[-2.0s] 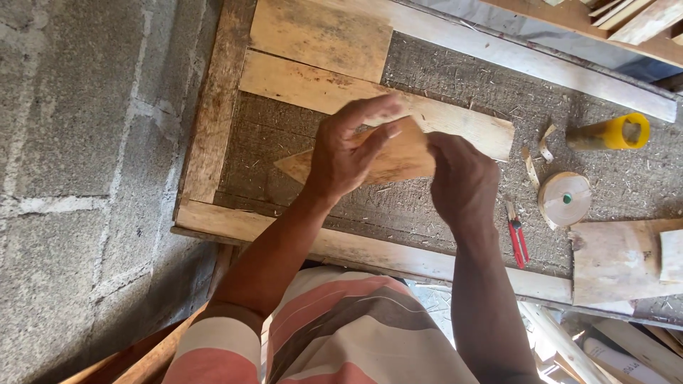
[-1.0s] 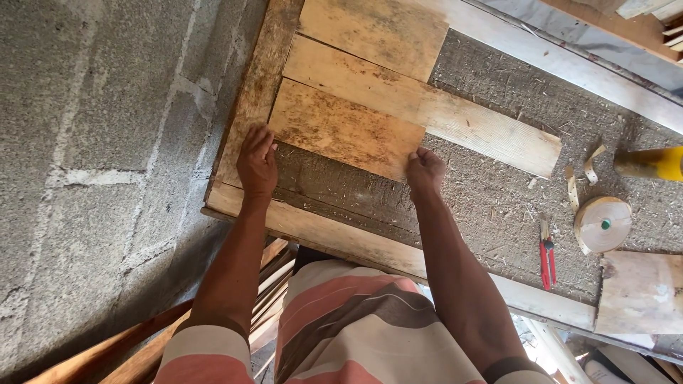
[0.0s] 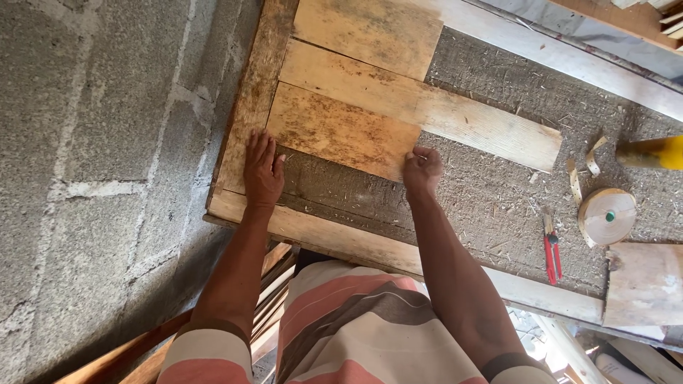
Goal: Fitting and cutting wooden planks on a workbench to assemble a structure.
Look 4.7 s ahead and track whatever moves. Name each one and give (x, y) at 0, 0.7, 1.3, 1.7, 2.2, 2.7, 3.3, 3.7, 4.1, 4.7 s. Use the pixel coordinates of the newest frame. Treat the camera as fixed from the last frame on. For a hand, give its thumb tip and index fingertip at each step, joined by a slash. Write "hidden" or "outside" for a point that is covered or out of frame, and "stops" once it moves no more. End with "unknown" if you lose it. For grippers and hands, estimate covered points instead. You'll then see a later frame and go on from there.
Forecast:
left hand: (280, 153)/(271, 133) (281, 152)/(271, 135) (281, 152)/(271, 133) (280, 151)/(270, 133) (282, 151)/(272, 132) (287, 149)/(275, 130) (367, 169)/(384, 140) (389, 164)/(418, 147) (384, 160)/(401, 160) (383, 190)/(401, 147)
right hand: (408, 156)/(413, 151) (408, 154)/(411, 151) (408, 156)/(410, 152) (415, 159)/(410, 153) (425, 170)/(418, 164) (532, 249)/(561, 237) (548, 262)/(553, 248) (549, 262)/(547, 241) (545, 258)/(548, 244) (545, 271)/(552, 246)

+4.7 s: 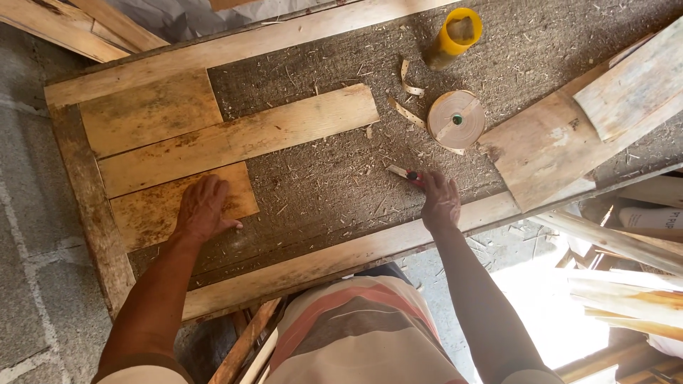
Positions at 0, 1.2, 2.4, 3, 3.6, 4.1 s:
short wide stained wooden plank: (184, 206) (184, 200) (208, 203) (280, 191) (285, 192) (285, 192)
left hand: (239, 229)/(226, 188) (229, 222)/(218, 181) (254, 221)/(240, 176) (330, 207)/(312, 159) (335, 197)/(315, 156) (334, 190)/(314, 155)
right hand: (436, 196)/(424, 172) (433, 199)/(424, 172) (429, 193)/(421, 170) (406, 148)/(410, 133) outside outside

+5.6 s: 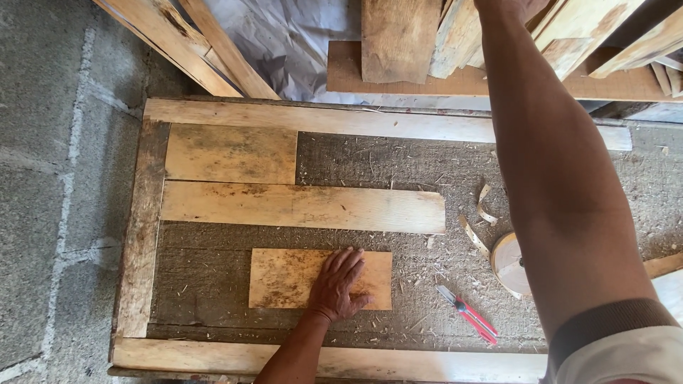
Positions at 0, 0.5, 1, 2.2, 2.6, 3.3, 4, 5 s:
left hand: (372, 297)/(362, 257) (373, 298)/(362, 260) (371, 303)/(362, 264) (368, 305)/(364, 274) (374, 314)/(365, 273) (376, 323)/(368, 276) stops

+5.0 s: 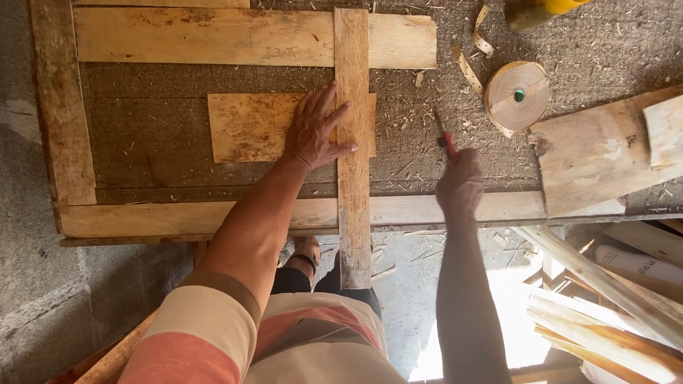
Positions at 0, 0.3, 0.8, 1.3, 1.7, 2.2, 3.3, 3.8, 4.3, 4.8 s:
red utility knife: (447, 144) (387, 124) (371, 114) (370, 129) (369, 159) (371, 181) (369, 115) (369, 158) (375, 167) (371, 110)
right hand: (452, 157)/(453, 159) (395, 139)/(398, 112) (375, 129)/(376, 116) (376, 144)/(373, 130) (372, 175)/(373, 161) (375, 195)/(377, 177) (375, 124)/(370, 113) (371, 167)/(369, 157) (377, 179)/(376, 168) (378, 118)/(375, 111)

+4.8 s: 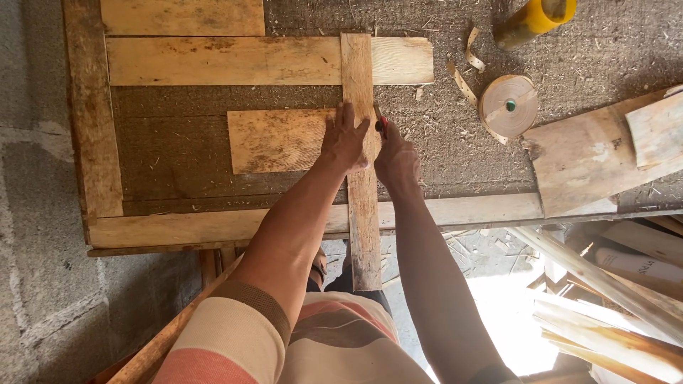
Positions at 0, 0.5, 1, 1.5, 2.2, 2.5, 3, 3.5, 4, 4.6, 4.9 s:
red utility knife: (382, 129) (382, 141) (386, 192) (391, 146) (382, 146) (385, 188) (391, 136) (380, 129) (384, 170) (382, 127) (378, 130)
right hand: (389, 136)/(386, 130) (388, 152)/(382, 140) (389, 202)/(386, 191) (395, 158)/(392, 152) (387, 157)/(379, 147) (388, 200)/(385, 184) (396, 145)/(392, 140) (386, 134)/(381, 125) (389, 178)/(383, 169) (389, 139)/(387, 130) (386, 139)/(382, 129)

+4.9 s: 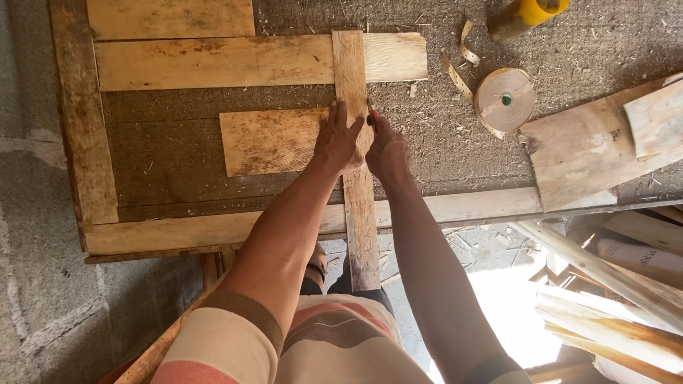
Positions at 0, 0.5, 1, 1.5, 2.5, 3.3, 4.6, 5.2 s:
red utility knife: (375, 123) (386, 157) (425, 151) stops
long narrow wooden strip: (356, 159) (356, 157) (355, 160) (356, 159) (357, 160) (358, 162) (373, 153) (403, 115)
thin wood offcut sliver: hidden (374, 137) (374, 140) (374, 143) (375, 161) hidden hidden hidden
left hand: (360, 164)/(362, 111) (360, 165)/(360, 110) (359, 166)/(360, 111) (361, 169)/(361, 111) (362, 166)/(361, 111) (362, 167)/(361, 112) (379, 154)/(370, 99) (408, 108)/(399, 60)
right hand: (382, 131)/(378, 121) (395, 169)/(393, 165) (400, 161)/(414, 138) (377, 162)/(369, 135) (378, 168)/(376, 163) (384, 169)/(382, 168) (387, 249)/(384, 244) (411, 206)/(409, 203)

